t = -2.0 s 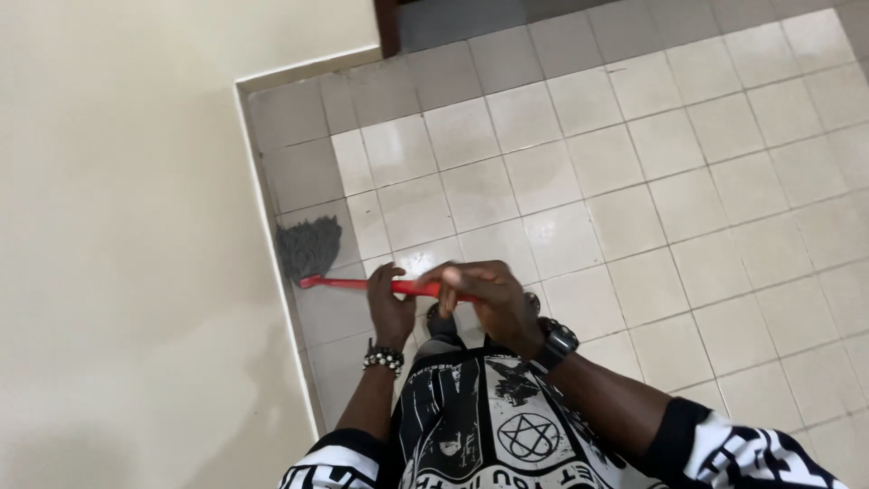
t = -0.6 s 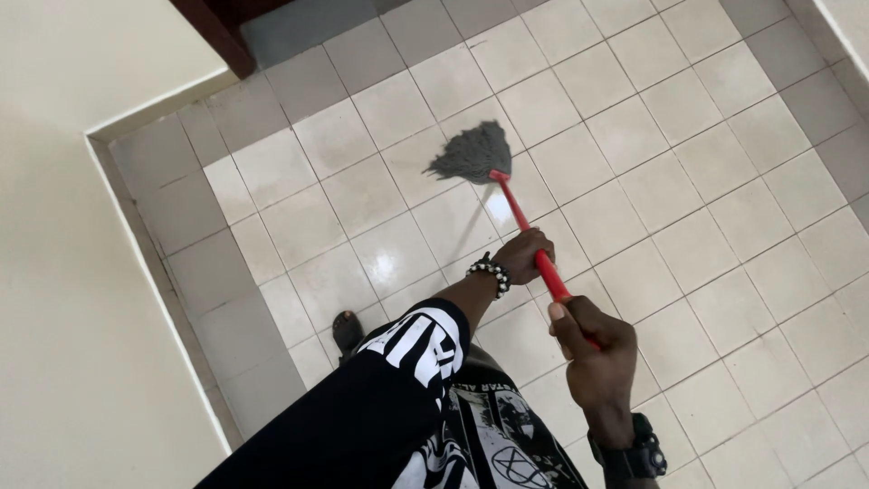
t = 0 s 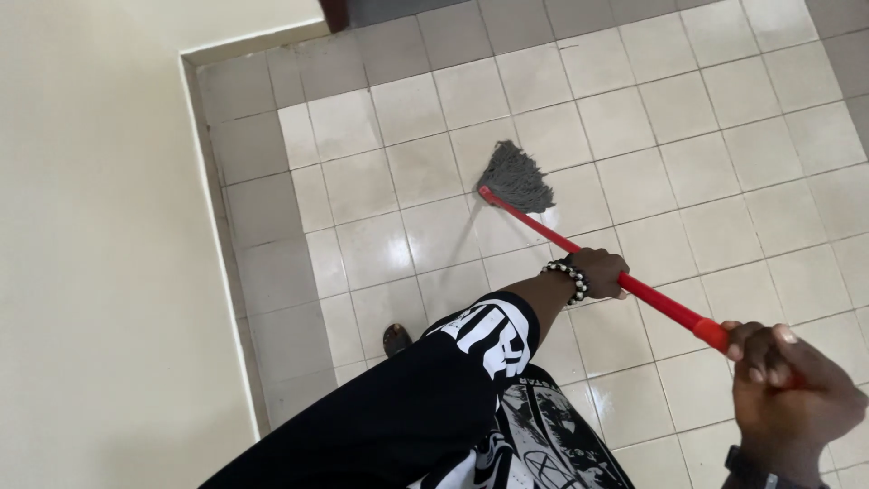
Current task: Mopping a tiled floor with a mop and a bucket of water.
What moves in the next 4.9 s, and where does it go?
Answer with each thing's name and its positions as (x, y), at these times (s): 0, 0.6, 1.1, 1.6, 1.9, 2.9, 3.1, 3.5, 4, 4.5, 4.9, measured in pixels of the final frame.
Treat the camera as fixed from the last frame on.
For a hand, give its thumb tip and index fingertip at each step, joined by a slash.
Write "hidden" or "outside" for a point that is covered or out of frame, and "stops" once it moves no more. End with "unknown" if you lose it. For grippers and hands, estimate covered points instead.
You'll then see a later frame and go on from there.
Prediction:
red-handled mop with grey string head: (559, 240) (338, 283) (246, 343) (260, 360) (342, 344) (695, 340) (695, 364) (606, 359) (386, 413) (262, 477) outside
left hand: (624, 299)/(619, 286) (420, 286)/(410, 283) (322, 317)/(315, 316) (323, 348)/(317, 332) (383, 336)/(384, 320) (714, 376)/(717, 357) (759, 415)/(745, 393) (672, 405)/(665, 379) (459, 386)/(449, 368) (327, 422)/(323, 413) (340, 438)/(333, 437)
right hand: (793, 337)/(788, 378) (475, 272)/(490, 309) (303, 360)/(341, 377) (288, 466)/(337, 441) (384, 463)/(434, 443) outside/(860, 484) outside outside (562, 422)/(585, 461) outside outside

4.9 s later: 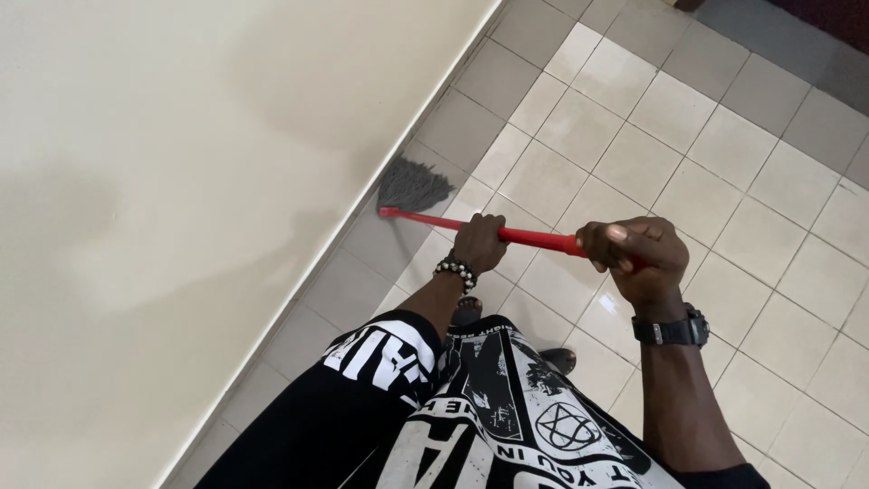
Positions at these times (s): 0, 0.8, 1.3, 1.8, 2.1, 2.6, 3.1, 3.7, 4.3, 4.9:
red-handled mop with grey string head: (449, 224) (418, 283) (508, 217) (572, 220) (538, 251) (456, 304) (610, 408) outside outside (443, 447)
left hand: (505, 240)/(499, 235) (470, 286)/(465, 282) (556, 235)/(549, 236) (605, 271)/(598, 261) (582, 288)/(570, 283) (482, 307)/(470, 306) (596, 412)/(599, 405) outside outside (469, 453)/(462, 415)
right hand: (619, 224)/(638, 265) (577, 248)/(595, 284) (633, 275)/(639, 306) (737, 313)/(714, 340) (785, 313)/(774, 365) (588, 329)/(599, 368) outside outside outside outside

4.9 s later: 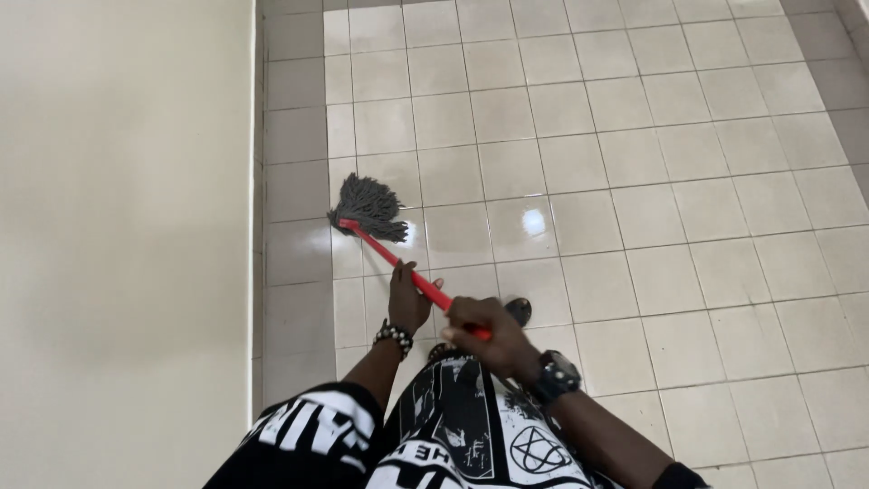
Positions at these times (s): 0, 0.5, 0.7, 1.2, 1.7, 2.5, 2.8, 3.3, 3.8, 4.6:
red-handled mop with grey string head: (390, 257) (405, 267) (464, 266) (706, 309) (770, 348) (605, 328) (476, 321) (346, 358) (420, 357) (713, 386)
left hand: (439, 282)/(414, 262) (443, 300)/(428, 278) (499, 296)/(490, 274) (724, 370)/(735, 326) (797, 406)/(776, 391) (676, 349)/(657, 339) (535, 322)/(521, 314) (401, 346)/(394, 345) (455, 348)/(451, 346) (749, 429)/(736, 414)
right hand: (444, 333)/(460, 334) (435, 356)/(436, 349) (501, 344)/(515, 342) (780, 382)/(778, 401) outside (844, 342)/(858, 364) (634, 317)/(641, 319) (434, 355)/(438, 352) (520, 419)/(528, 414) outside

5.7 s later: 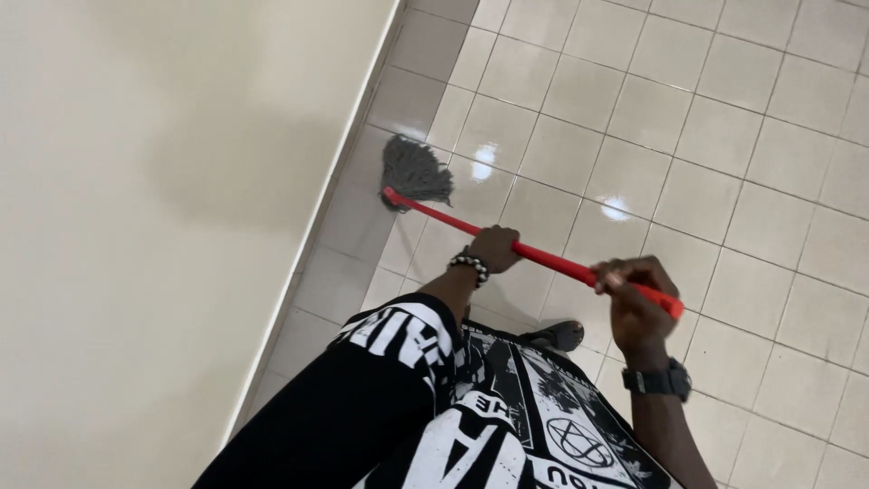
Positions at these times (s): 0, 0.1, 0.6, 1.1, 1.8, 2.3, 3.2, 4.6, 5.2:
red-handled mop with grey string head: (467, 228) (432, 232) (362, 307) (415, 276) (561, 302) (479, 335) (685, 467) (482, 478) (336, 475)
left hand: (523, 255)/(513, 250) (488, 248)/(479, 246) (428, 303)/(421, 302) (476, 294)/(474, 289) (609, 354)/(608, 352) (525, 355)/(518, 346) (663, 460)/(655, 455) outside/(520, 484) (383, 436)/(374, 425)
right hand: (617, 280)/(621, 275) (567, 265)/(573, 258) (476, 284)/(479, 284) (527, 331)/(539, 329) (767, 436)/(764, 453) (656, 413)/(648, 419) outside outside outside

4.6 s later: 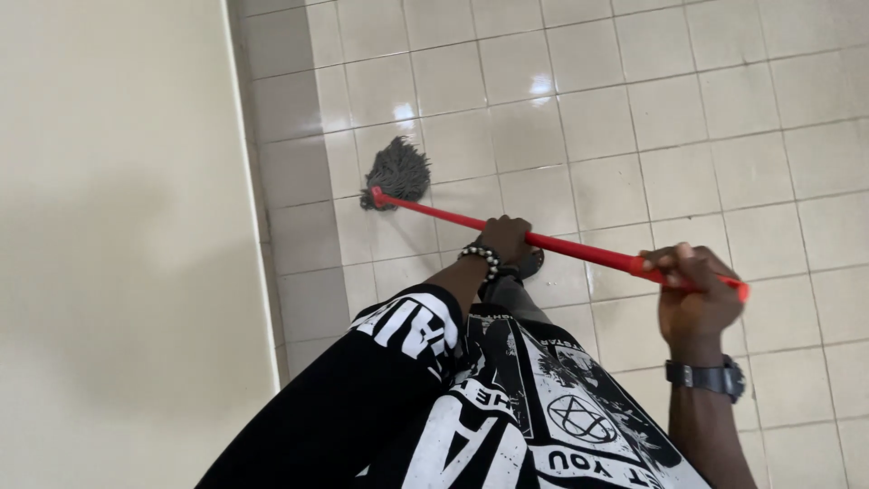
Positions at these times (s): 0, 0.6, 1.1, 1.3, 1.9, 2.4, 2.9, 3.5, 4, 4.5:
red-handled mop with grey string head: (474, 224) (337, 264) (434, 260) (535, 267) (796, 351) (749, 415) (644, 368) (404, 351) (316, 398) (375, 405)
left hand: (531, 246)/(522, 241) (385, 264)/(373, 262) (445, 256)/(436, 253) (531, 265)/(522, 256) (752, 393)/(740, 376) (769, 483)/(768, 469) (689, 414)/(681, 399) (471, 341)/(459, 335) (386, 362)/(375, 370) (425, 368)/(416, 375)
right hand: (691, 250)/(677, 272) (417, 337)/(420, 335) (499, 381)/(508, 378) (614, 413)/(620, 413) outside outside outside (571, 404)/(559, 406) (415, 483)/(407, 474) outside

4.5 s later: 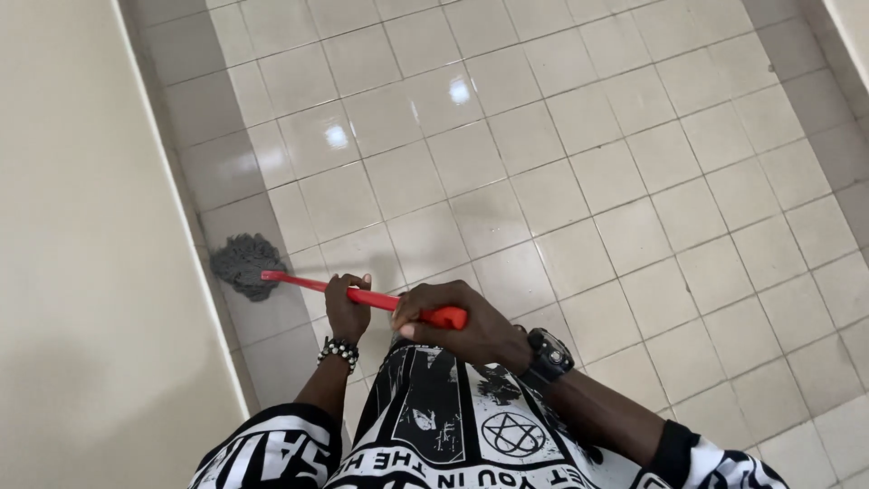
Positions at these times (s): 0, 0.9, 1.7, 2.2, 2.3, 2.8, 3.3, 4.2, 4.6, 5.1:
red-handled mop with grey string head: (318, 285) (697, 298) (645, 270) (601, 313) (595, 326) (588, 426) (564, 396) (448, 265) (477, 334) outside
left hand: (371, 277)/(363, 287) (654, 309)/(659, 291) (665, 273)/(631, 294) (591, 305)/(563, 314) (573, 306)/(546, 315) (548, 403)/(545, 405) (528, 364)/(516, 370) (398, 294)/(371, 323) (367, 304)/(331, 335) (506, 455)/(487, 477)
right hand: (405, 335)/(400, 333) (749, 362)/(750, 354) (549, 258)/(555, 249) (514, 280)/(524, 282) (510, 287)/(519, 293) (518, 381)/(530, 385) (510, 339)/(508, 352) (372, 252)/(381, 261) (400, 319)/(401, 319) (497, 434)/(499, 434)

